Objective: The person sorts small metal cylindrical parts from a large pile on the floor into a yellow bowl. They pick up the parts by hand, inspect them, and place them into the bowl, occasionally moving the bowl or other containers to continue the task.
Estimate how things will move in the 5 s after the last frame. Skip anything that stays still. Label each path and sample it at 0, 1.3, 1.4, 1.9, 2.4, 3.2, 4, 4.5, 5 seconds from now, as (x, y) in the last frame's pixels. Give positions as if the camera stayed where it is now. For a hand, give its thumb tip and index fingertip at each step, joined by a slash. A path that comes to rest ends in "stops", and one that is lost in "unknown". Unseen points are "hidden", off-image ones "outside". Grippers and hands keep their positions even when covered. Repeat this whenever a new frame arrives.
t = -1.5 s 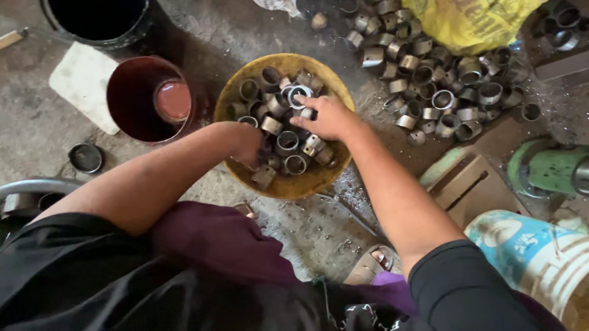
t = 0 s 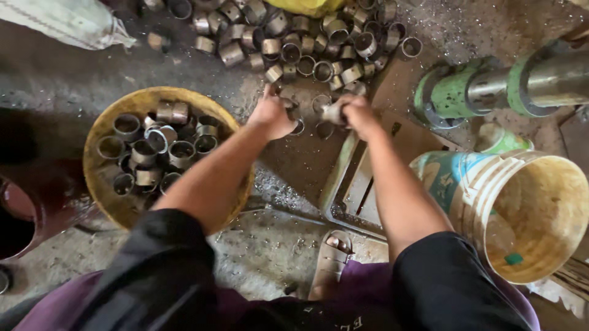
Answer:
bunch of metal sleeves: (292, 115) (162, 145) (157, 156) (159, 158) (159, 158) hidden hidden hidden hidden
bunch of metal sleeves: (335, 109) (236, 121) (205, 144) (198, 144) (198, 150) (198, 150) hidden hidden hidden
bunch of shiny metal sleeves: hidden (313, 116) (313, 116) (313, 116) (334, 111) (326, 134) (319, 102) (317, 105) (295, 110)
left hand: (292, 119)/(294, 106) (149, 153)/(170, 142) (152, 178)/(167, 159) (168, 206)/(160, 182) (171, 207)/(162, 191) (180, 197)/(173, 180) (231, 205)/(240, 175) (119, 161)/(114, 130) (84, 147)/(73, 119)
right hand: (341, 105)/(336, 105) (253, 106)/(238, 108) (223, 124)/(204, 131) (210, 131)/(191, 122) (341, 107)/(335, 94) (327, 137)/(320, 128) (321, 100)/(341, 68) (329, 96)/(326, 77) (300, 104)/(297, 93)

